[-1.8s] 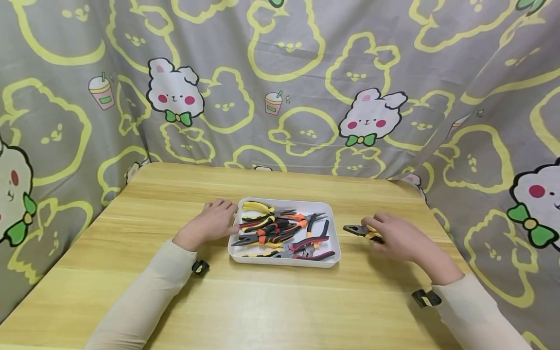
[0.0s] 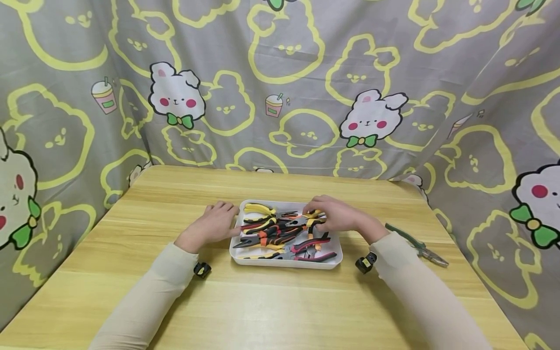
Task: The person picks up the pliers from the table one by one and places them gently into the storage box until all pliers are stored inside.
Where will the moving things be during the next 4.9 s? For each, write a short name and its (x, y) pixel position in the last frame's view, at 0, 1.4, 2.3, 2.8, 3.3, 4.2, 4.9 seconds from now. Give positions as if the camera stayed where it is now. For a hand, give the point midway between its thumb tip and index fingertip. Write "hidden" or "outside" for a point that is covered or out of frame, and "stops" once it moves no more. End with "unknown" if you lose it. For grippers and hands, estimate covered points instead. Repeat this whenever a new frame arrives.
yellow and black combination pliers: (310, 221) (295, 227) stops
right hand: (311, 222) (301, 226) (313, 219) (316, 217) (326, 212) (368, 215) (398, 231)

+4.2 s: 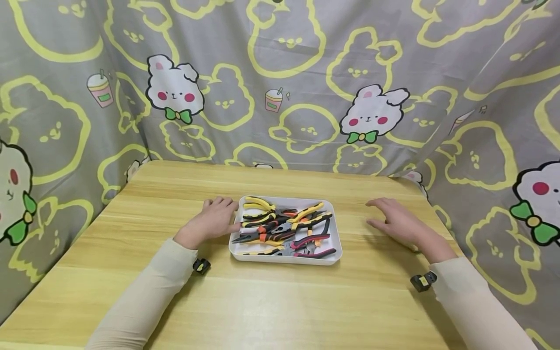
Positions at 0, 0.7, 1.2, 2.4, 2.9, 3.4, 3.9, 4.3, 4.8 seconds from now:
green-handled pliers: (418, 241) (418, 241) (414, 239) (410, 236) (398, 224) (384, 220) (365, 216) (351, 213) (331, 211)
right hand: (368, 212) (398, 227) (407, 237) (405, 237) (394, 224) (380, 219) (360, 214) (346, 211) (326, 209)

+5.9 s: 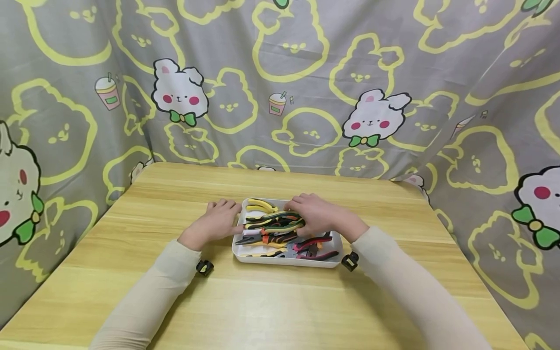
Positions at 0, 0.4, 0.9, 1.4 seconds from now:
green-handled pliers: (294, 223) (285, 225) stops
right hand: (290, 221) (281, 223) stops

